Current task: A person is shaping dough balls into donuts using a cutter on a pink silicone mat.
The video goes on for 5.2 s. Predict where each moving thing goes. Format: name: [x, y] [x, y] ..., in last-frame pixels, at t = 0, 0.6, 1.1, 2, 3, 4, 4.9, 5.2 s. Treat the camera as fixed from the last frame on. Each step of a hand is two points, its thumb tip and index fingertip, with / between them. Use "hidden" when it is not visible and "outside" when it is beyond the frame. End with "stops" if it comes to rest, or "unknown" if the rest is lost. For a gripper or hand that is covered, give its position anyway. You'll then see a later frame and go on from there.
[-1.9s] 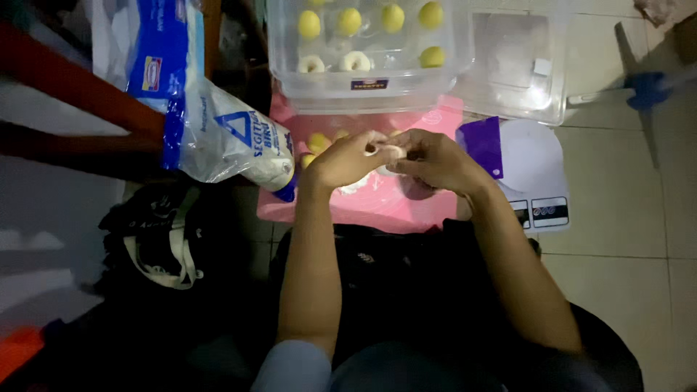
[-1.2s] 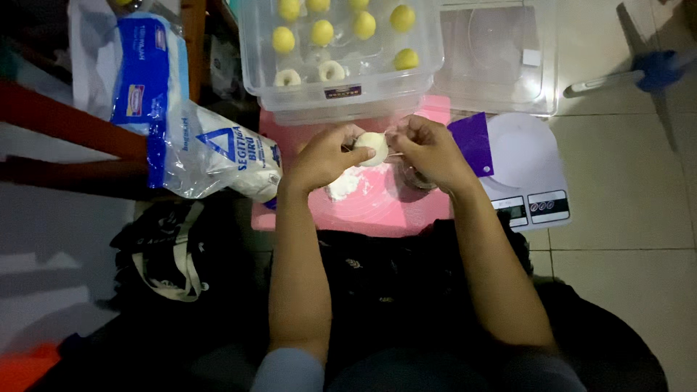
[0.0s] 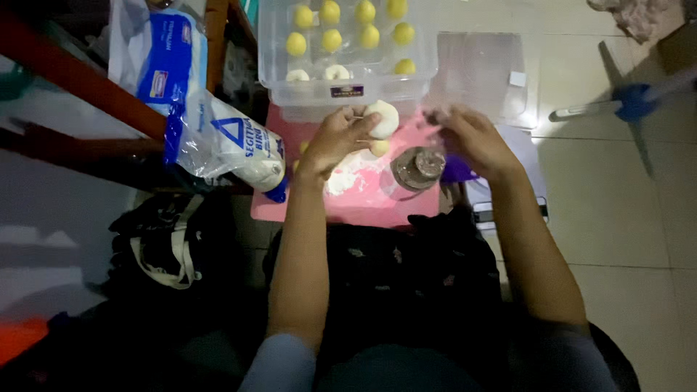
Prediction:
pale dough piece: [381, 120] [385, 130] [368, 124] [364, 107] [368, 107] [387, 116] [368, 102] [363, 102]
left hand: [382, 114]/[376, 113] [383, 124]/[378, 125] [365, 112]/[363, 115] [359, 98]/[353, 102] [371, 103]/[362, 106] [362, 102]/[354, 102] [378, 110]/[357, 105] [377, 111]/[355, 113]
right hand: [441, 112]/[426, 116] [387, 137]/[388, 146] [385, 114]/[384, 125] [379, 128]/[383, 129] [381, 108]/[378, 108] [380, 115]/[379, 123] [383, 102]/[374, 110] [382, 105]/[377, 119]

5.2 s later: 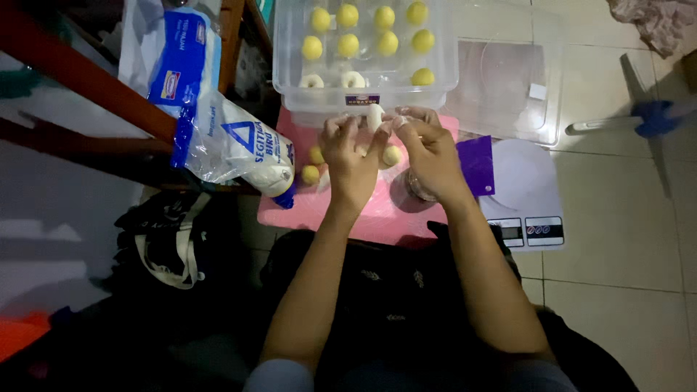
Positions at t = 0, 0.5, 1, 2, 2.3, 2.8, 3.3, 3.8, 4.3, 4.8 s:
pale dough piece: [375, 119] [389, 133] [386, 144] [383, 147] [385, 144] [382, 147] [400, 132] [378, 68] [373, 75] [373, 75]
left hand: [389, 128]/[366, 129] [354, 109]/[372, 110] [362, 116]/[385, 125] [346, 113]/[378, 128] [356, 111]/[363, 122] [356, 104]/[376, 123] [320, 106]/[362, 114] [299, 105]/[335, 106] [295, 99]/[333, 104] [286, 93]/[320, 89]
right hand: [395, 123]/[389, 137] [398, 110]/[373, 127] [409, 113]/[384, 144] [405, 126]/[385, 156] [425, 117]/[386, 155] [426, 130]/[397, 167] [396, 141]/[397, 138] [382, 71]/[400, 75] [400, 72]/[400, 64] [426, 70]/[424, 76]

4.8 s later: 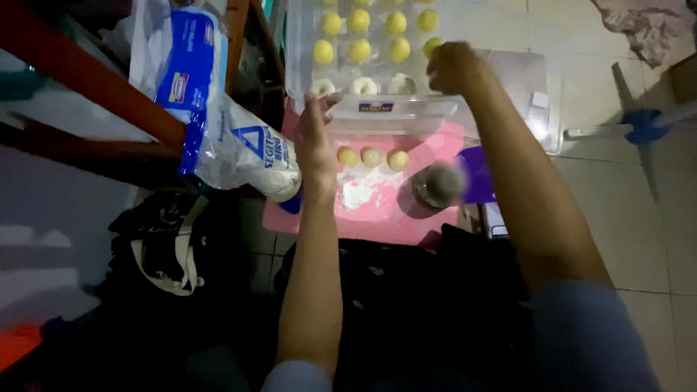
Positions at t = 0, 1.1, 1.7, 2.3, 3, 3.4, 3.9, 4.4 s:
right hand: [437, 77]/[434, 82] [356, 186]/[356, 184] [349, 210]/[347, 177] [367, 193]/[347, 184] [367, 189]/[356, 184] [365, 179]/[366, 170] [363, 188]/[350, 181] [358, 186]/[341, 173]

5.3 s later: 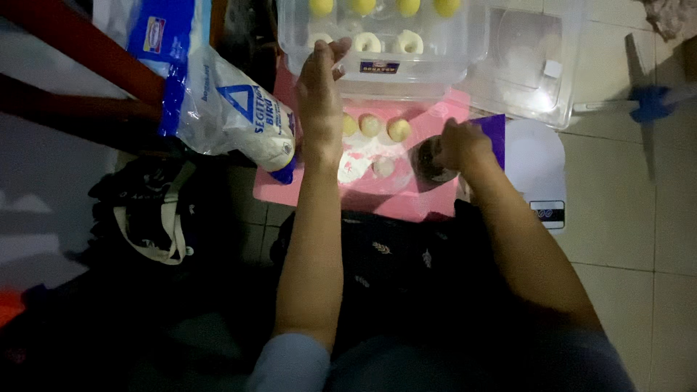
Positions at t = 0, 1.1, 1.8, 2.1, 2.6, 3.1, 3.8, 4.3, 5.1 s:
pale yellow dough piece: [383, 167] [383, 167] [383, 167] [383, 167] [383, 167] [383, 167] [383, 167] [378, 161] [408, 124]
small round dough cutter: [450, 152] [388, 163] [386, 166] [385, 166] [383, 160] [387, 161] [445, 144] [447, 147] hidden
left hand: [319, 49]/[344, 42] [320, 48]/[348, 43] [319, 46]/[347, 41] [320, 47]/[346, 42] [321, 47]/[348, 41] [320, 47]/[347, 41] [316, 49]/[341, 42] [323, 48]/[350, 43] [419, 119]/[405, 111]
right hand: [439, 159]/[454, 134] [372, 159]/[391, 162] [383, 172]/[385, 154] [382, 168]/[385, 156] [381, 171]/[387, 162] [382, 159]/[388, 153] [446, 156]/[454, 136] [385, 164]/[372, 154] [414, 121]/[416, 113]

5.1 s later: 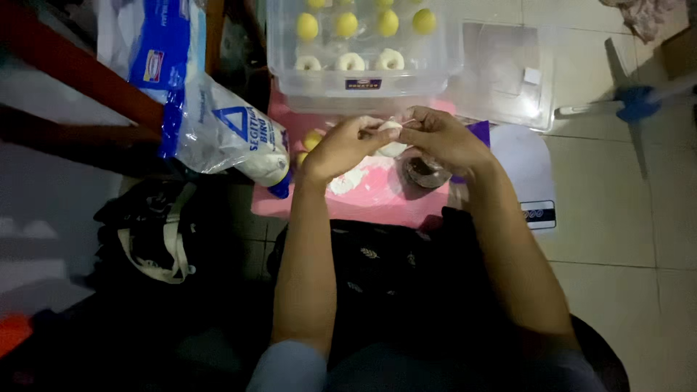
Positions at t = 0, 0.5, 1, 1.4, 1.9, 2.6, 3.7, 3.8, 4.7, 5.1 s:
pale yellow dough piece: [391, 136] [380, 120] [385, 125] [382, 125] [385, 151] [385, 147] [397, 124] [398, 120] [383, 109] [388, 108]
left hand: [399, 131]/[388, 124] [390, 120]/[375, 113] [390, 123]/[378, 112] [389, 127]/[380, 115] [393, 156]/[386, 144] [388, 147]/[386, 140] [396, 109]/[389, 100] [395, 116]/[388, 110] [392, 117]/[371, 109] [393, 111]/[385, 113]
right hand: [395, 134]/[397, 126] [401, 134]/[403, 139] [402, 134]/[403, 136] [409, 131]/[406, 129] [403, 139]/[402, 129] [403, 132]/[398, 127] [392, 126]/[392, 132] [397, 121]/[397, 128] [419, 112]/[395, 118] [411, 112]/[396, 118]

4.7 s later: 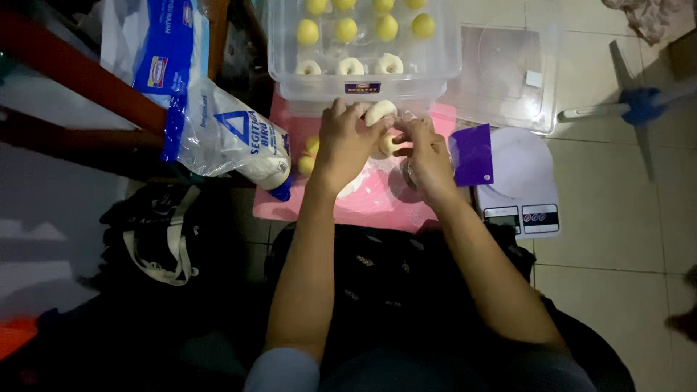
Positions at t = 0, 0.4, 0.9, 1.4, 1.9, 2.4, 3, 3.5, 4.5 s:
pale yellow dough piece: [380, 113] [384, 113] [390, 132] [391, 139] [400, 136] [399, 133] [393, 133] [395, 131] [431, 42]
left hand: [390, 121]/[368, 114] [388, 116]/[381, 118] [368, 94]/[383, 116] [374, 91]/[380, 101] [364, 92]/[394, 119] [350, 97]/[385, 99] [345, 90]/[375, 96] [349, 90]/[376, 98] [358, 78]/[362, 91]
right hand: [416, 116]/[392, 122] [407, 117]/[393, 123] [446, 104]/[396, 138] [446, 108]/[387, 148] [467, 103]/[396, 147] [459, 97]/[400, 151] [449, 118]/[395, 152] [432, 120]/[396, 161] [427, 45]/[424, 27]

